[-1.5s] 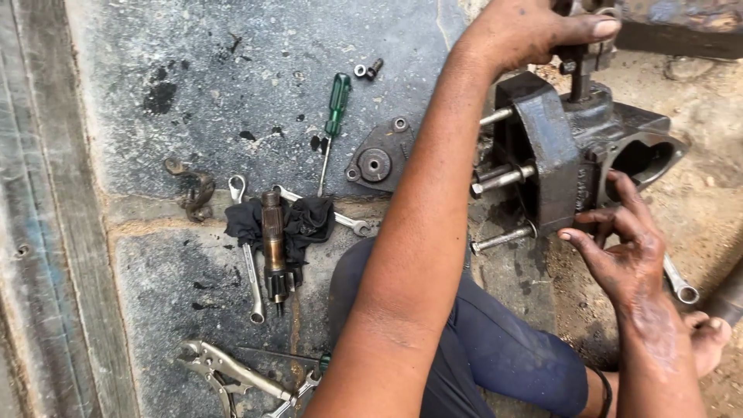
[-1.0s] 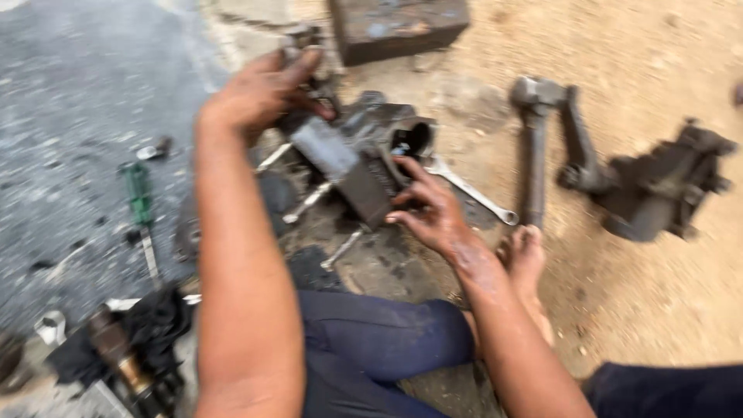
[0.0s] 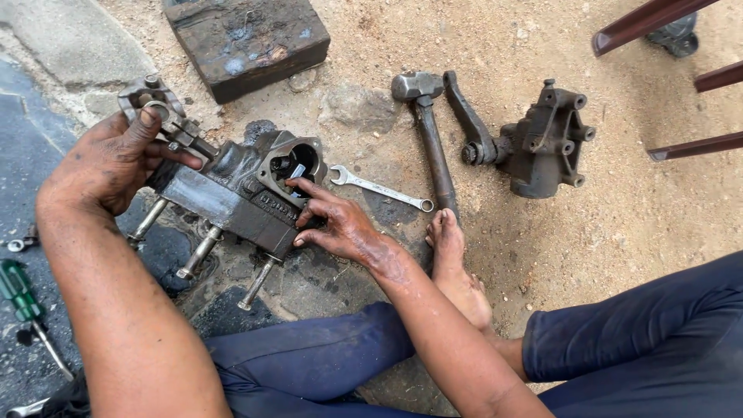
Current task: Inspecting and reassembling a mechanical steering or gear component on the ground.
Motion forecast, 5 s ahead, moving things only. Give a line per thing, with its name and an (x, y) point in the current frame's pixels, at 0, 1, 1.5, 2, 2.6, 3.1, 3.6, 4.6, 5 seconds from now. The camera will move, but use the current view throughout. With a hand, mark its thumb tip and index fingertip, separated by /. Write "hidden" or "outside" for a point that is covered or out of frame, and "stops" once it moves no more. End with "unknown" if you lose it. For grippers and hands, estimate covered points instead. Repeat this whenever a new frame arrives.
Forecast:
left hand: (156, 105)/(164, 120) (218, 163)/(208, 123) (161, 107)/(190, 119) (178, 140)/(194, 164) (176, 169)/(171, 174) (170, 147)/(162, 155) (177, 141)/(157, 144) (155, 122)/(161, 107) (141, 115)/(127, 116)
right hand: (297, 248)/(303, 229) (337, 248)/(335, 228) (364, 223)/(365, 205) (315, 241)/(318, 223) (289, 241)/(297, 222) (286, 244)/(293, 224) (291, 243)/(298, 223) (294, 247)/(300, 229) (285, 246)/(292, 228)

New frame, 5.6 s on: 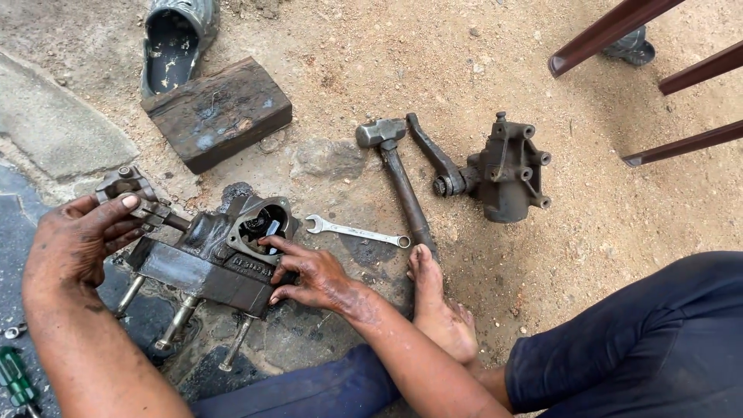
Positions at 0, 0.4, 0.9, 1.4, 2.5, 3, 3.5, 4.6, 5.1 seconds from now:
dusty steering gearbox with pitman arm: (504, 173) (504, 173) (504, 173) (496, 187) (498, 188) (501, 188) (534, 171) (530, 174) (523, 177)
left hand: (131, 202)/(124, 198) (130, 203)/(124, 199) (128, 205)/(120, 201) (113, 222)/(102, 222) (413, 213)/(391, 185) (402, 227)/(389, 207) (483, 243)/(488, 221) (477, 255)/(490, 234) (475, 254)/(486, 233)
right hand: (275, 303)/(280, 283) (275, 304)/(280, 284) (277, 298)/(283, 274) (495, 166)/(499, 145) (484, 258)/(492, 255) (498, 234)/(497, 228) (537, 205)/(547, 185) (539, 213)/(531, 196) (536, 218)/(525, 199)

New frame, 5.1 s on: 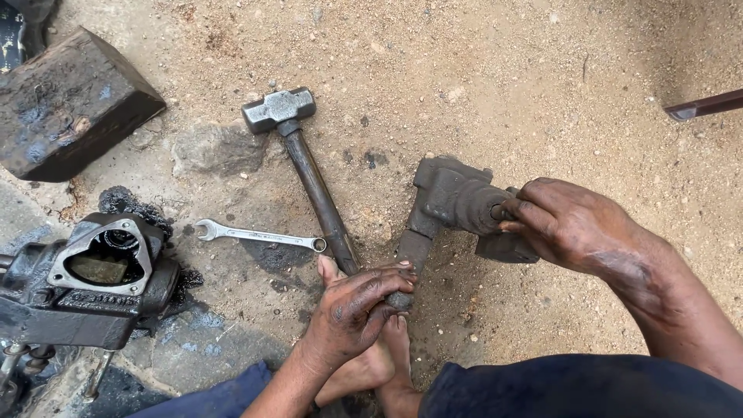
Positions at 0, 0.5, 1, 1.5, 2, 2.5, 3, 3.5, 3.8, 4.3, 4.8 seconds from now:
dusty steering gearbox with pitman arm: (461, 206) (461, 207) (463, 203) (473, 212) (449, 228) (450, 196) (455, 196) stops
left hand: (396, 305)/(406, 283) (384, 302)/(399, 279) (390, 304)/(387, 268) (393, 270)/(395, 241) (383, 257)/(385, 224) (393, 259)/(389, 230) (392, 254)/(390, 225) (394, 249)/(386, 212) (403, 258)/(396, 220) (394, 247)/(388, 217) (400, 255)/(392, 222)
right hand: (521, 237)/(506, 208) (533, 240)/(499, 211) (505, 235)/(513, 205) (632, 270)/(582, 212) (568, 290)/(531, 235) (511, 194)/(480, 152) (487, 185)/(507, 161) (493, 165)/(505, 156) (493, 166)/(510, 157) stops

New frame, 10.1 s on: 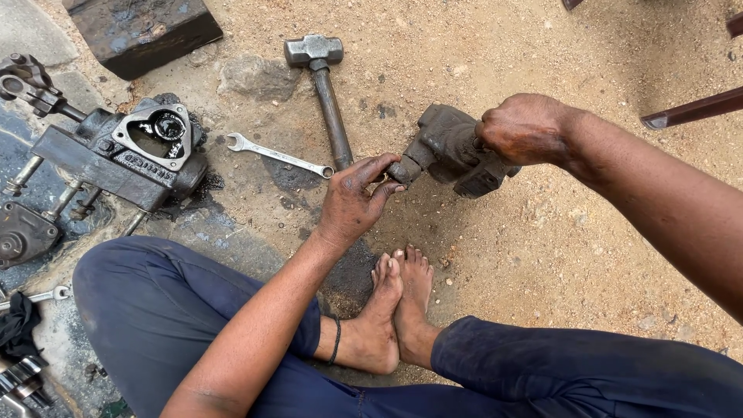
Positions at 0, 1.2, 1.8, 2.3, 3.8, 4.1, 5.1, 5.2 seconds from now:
dusty steering gearbox with pitman arm: (453, 147) (456, 147) (453, 149) (451, 148) (465, 159) (464, 158) (480, 171) (483, 169)
left hand: (401, 187)/(398, 156) (404, 188)/(396, 146) (410, 193)/(403, 158) (411, 195)/(406, 161) (417, 194)/(408, 161) (415, 192)/(409, 161) (418, 189)/(411, 161) (417, 183)/(410, 152)

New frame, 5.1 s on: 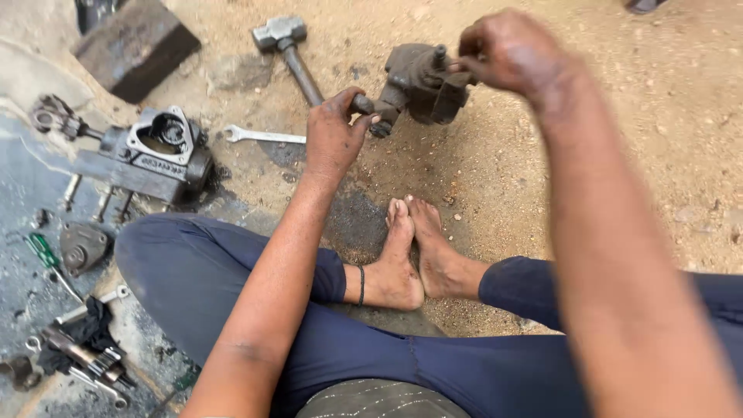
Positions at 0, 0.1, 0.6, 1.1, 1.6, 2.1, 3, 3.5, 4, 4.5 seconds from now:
dusty steering gearbox with pitman arm: (423, 84) (424, 81) (420, 80) (422, 85) (416, 86) (424, 72) (417, 82) (403, 65) (414, 66) (419, 75)
left hand: (377, 117)/(364, 95) (375, 113)/(361, 88) (359, 112)/(352, 101) (373, 119)/(356, 95) (369, 117)/(351, 96) (366, 100)/(340, 72) (375, 104)/(359, 81) (358, 114)/(350, 88) (368, 120)/(359, 96) (373, 124)/(359, 100)
right hand: (457, 70)/(458, 63) (443, 81)/(441, 80) (442, 57)/(444, 36) (428, 55)/(430, 46) (436, 79)/(440, 46) (490, 97)/(515, 57) (501, 79)/(509, 47) (465, 65)/(455, 52) (423, 66)/(426, 59) (448, 67)/(431, 63)

